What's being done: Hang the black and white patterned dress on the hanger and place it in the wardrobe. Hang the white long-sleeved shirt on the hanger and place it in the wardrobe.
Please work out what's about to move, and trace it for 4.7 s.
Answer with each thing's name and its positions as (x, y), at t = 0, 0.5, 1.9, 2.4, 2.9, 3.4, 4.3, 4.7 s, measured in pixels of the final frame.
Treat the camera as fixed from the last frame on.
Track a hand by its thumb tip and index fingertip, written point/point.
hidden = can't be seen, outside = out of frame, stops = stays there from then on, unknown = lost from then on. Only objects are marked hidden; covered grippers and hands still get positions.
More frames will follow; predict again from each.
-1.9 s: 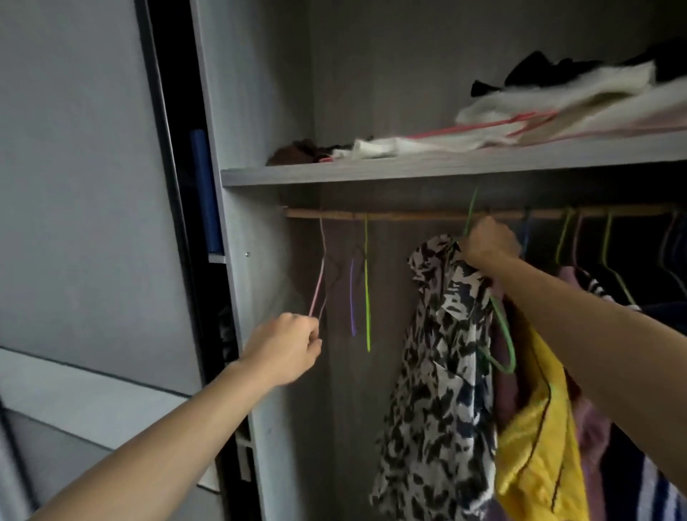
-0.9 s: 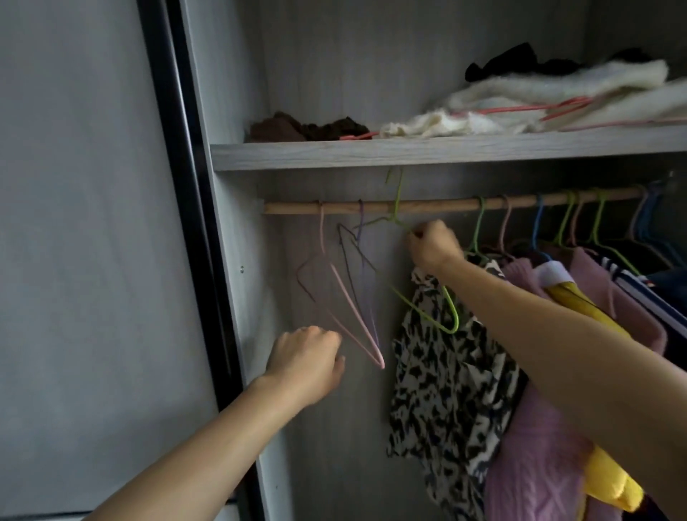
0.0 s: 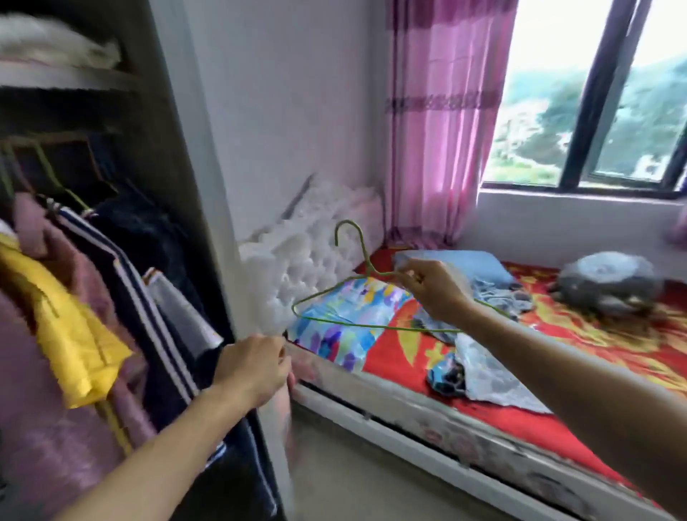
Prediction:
lime green hanger: (376, 301) (570, 332) (621, 431) stops
white long-sleeved shirt: (496, 376) (496, 376) (516, 363) (512, 367) (522, 314) (544, 258) (538, 272) (488, 338)
left hand: (290, 350)/(279, 350) (464, 338)/(454, 337) (490, 392)/(496, 386) (483, 392)/(485, 394) (506, 304)/(501, 299) (532, 213)/(519, 221) (520, 227)/(521, 231) (459, 299)/(462, 299)
right hand: (394, 274)/(396, 276) (602, 307)/(595, 303) (560, 385)/(557, 383) (532, 396)/(533, 399) (557, 308)/(557, 312) (584, 216)/(587, 221) (568, 210)/(562, 215) (500, 315)/(500, 313)

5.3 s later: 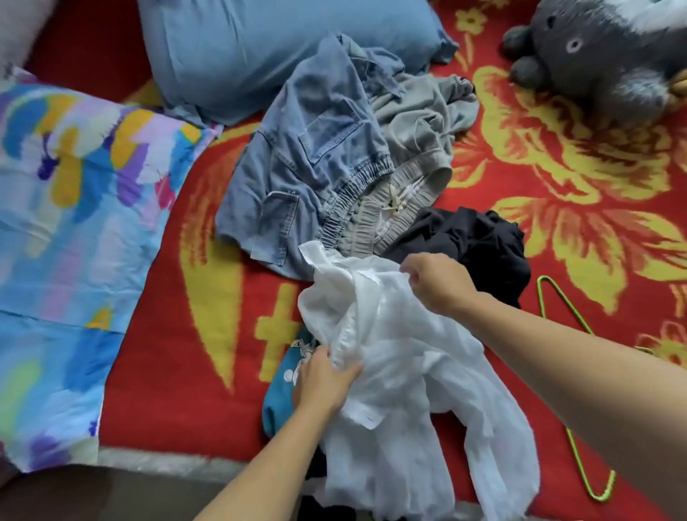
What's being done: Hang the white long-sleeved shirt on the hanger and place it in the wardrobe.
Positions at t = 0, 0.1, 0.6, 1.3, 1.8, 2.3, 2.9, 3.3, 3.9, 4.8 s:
lime green hanger: (574, 333) (574, 333) (574, 333) (574, 333) (574, 333) (574, 333) (574, 333) (591, 371) (620, 347) (462, 339)
white long-sleeved shirt: (397, 381) (397, 380) (392, 376) outside hidden outside (525, 460) (490, 414) (494, 414) (454, 417)
left hand: (360, 360)/(343, 364) (346, 367)/(340, 382) (253, 372)/(261, 364) unknown
right hand: (416, 272)/(400, 265) (379, 257)/(355, 244) (373, 252)/(381, 251) unknown

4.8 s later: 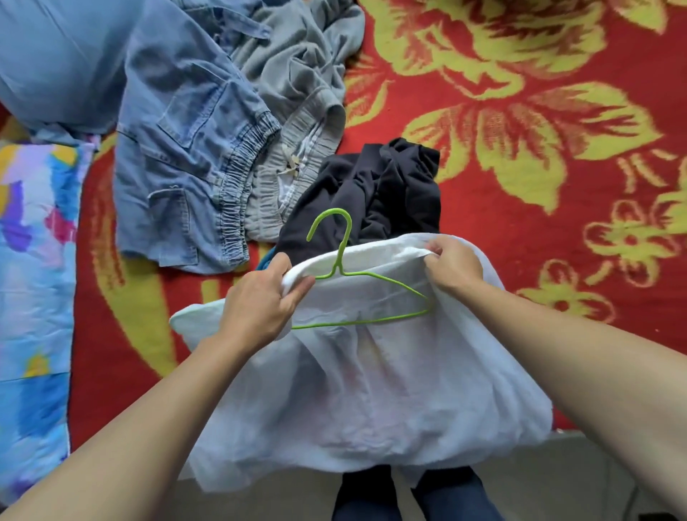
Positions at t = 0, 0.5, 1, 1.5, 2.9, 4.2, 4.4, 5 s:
lime green hanger: (343, 295) (357, 250) (345, 285) hidden hidden hidden hidden hidden
white long-sleeved shirt: (370, 371) (370, 348) (349, 339) (198, 414) hidden hidden hidden hidden
left hand: (313, 276)/(282, 281) (301, 251)/(266, 264) outside unknown
right hand: (431, 256)/(427, 258) (445, 240)/(461, 199) unknown

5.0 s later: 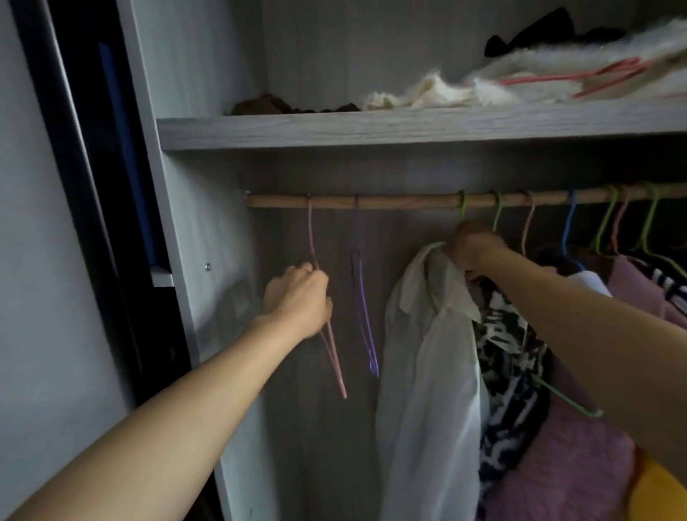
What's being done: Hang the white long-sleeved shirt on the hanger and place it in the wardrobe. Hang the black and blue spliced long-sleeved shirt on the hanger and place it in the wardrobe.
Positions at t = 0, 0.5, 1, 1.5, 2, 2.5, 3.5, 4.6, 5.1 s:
lime green hanger: (463, 220) (437, 249) (437, 249) hidden hidden hidden hidden hidden hidden
white long-sleeved shirt: (432, 392) (452, 450) (452, 450) (452, 450) hidden hidden hidden hidden hidden
purple hanger: (363, 301) (376, 279) (582, 371) hidden hidden hidden hidden hidden hidden
pink hanger: (324, 306) (307, 299) (290, 300) hidden hidden hidden hidden hidden hidden
left hand: (331, 292)/(322, 285) (315, 312)/(318, 293) (426, 363)/(426, 347) unknown
right hand: (445, 245)/(454, 247) (378, 259)/(393, 263) (686, 332)/(656, 320) unknown

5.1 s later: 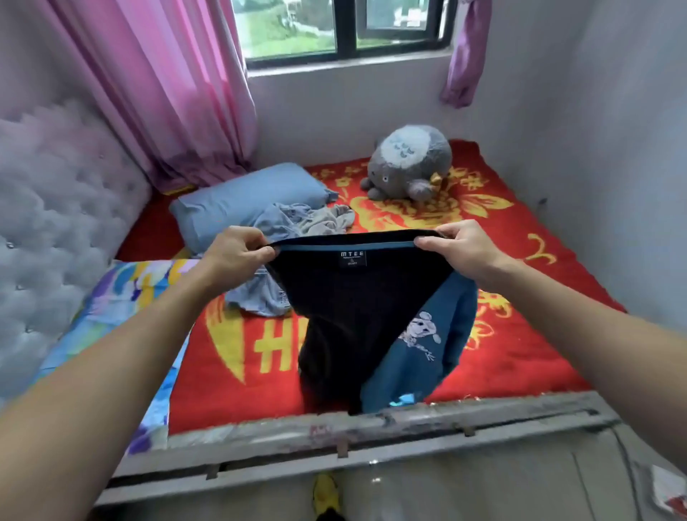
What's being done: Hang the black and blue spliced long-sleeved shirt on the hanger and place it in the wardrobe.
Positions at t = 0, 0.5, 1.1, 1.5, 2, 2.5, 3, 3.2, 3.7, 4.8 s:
purple hanger: (405, 306) (405, 306) (405, 306) (405, 306) (405, 294) (337, 233) (297, 259) (292, 263) (285, 279) (297, 263)
black and blue long-sleeved shirt: (370, 322) (350, 359) (329, 356) (340, 371) (342, 374) (340, 362) (336, 358) (334, 355) (333, 367) (334, 356)
left hand: (273, 252)/(268, 262) (220, 219)/(212, 227) (275, 284)/(275, 289) (303, 296)/(301, 302) (307, 303)/(305, 309) (297, 287)/(297, 291) (290, 283)/(293, 286) (282, 290)/(278, 297) (284, 290)/(282, 304) (292, 281)/(286, 289)
right hand: (415, 242)/(424, 254) (434, 212)/(430, 220) (370, 269)/(365, 273) (403, 308)/(411, 309) (430, 297)/(424, 303) (344, 244)/(349, 250) (301, 271)/(306, 278) (307, 269)/(311, 283) (329, 301)/(338, 297) (357, 283)/(355, 284)

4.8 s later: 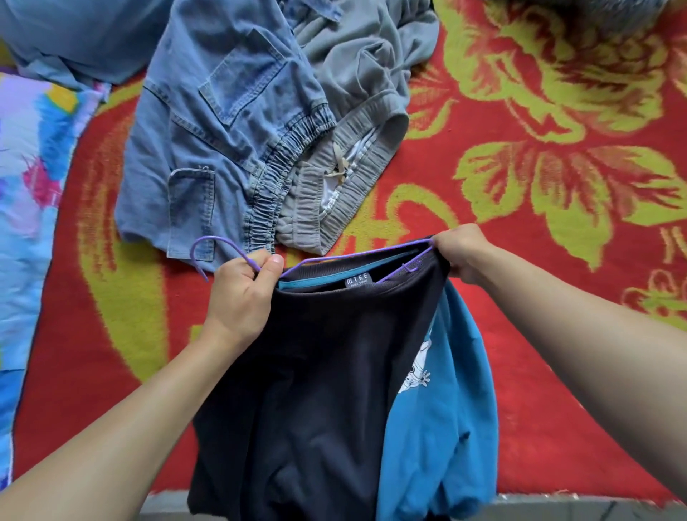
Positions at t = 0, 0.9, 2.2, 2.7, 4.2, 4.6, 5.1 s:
purple hanger: (301, 269) (373, 249) hidden hidden hidden hidden hidden
black and blue long-sleeved shirt: (349, 392) (342, 394) outside hidden hidden hidden hidden
left hand: (278, 255)/(257, 285) (269, 281)/(269, 286) unknown
right hand: (428, 251)/(421, 248) (388, 268)/(393, 260) unknown

